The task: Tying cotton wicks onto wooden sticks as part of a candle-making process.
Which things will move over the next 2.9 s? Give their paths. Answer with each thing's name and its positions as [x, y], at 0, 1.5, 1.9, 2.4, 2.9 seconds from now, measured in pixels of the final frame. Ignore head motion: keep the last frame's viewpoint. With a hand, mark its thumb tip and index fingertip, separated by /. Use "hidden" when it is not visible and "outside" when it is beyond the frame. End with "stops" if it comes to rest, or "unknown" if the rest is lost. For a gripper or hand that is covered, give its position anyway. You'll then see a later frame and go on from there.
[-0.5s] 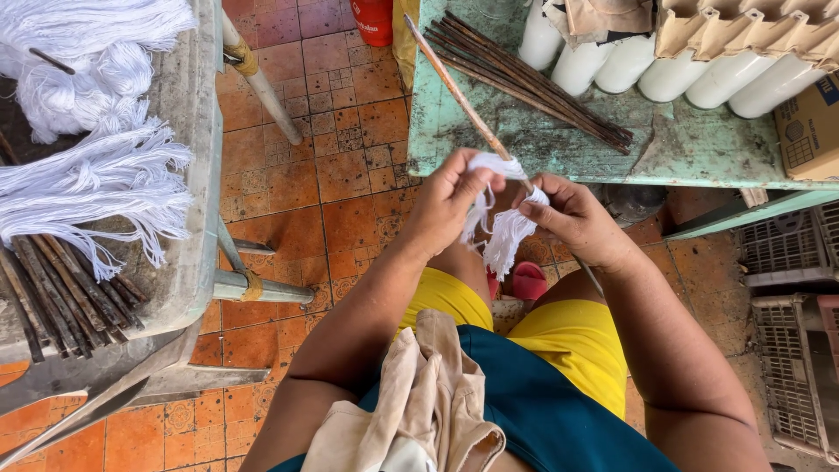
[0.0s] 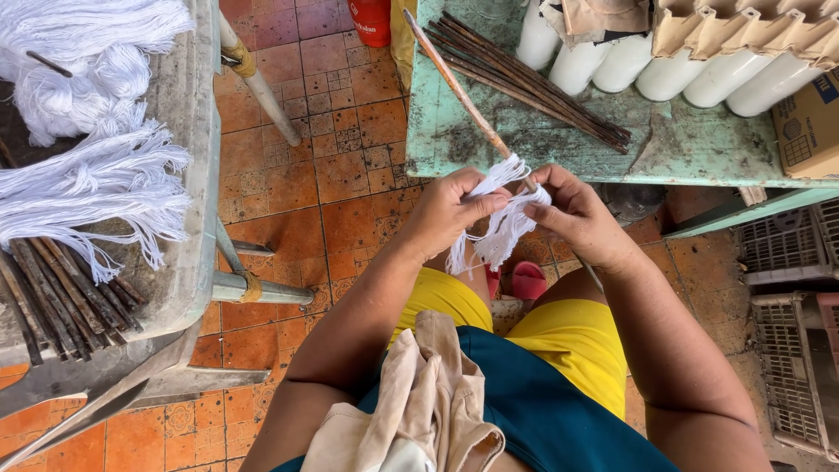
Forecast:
long wooden stick: [511, 159] [503, 146] stops
right hand: [522, 205]/[522, 189] [519, 200]/[527, 207] [525, 191]/[526, 201] [521, 199]/[520, 191] [513, 198]/[520, 202]

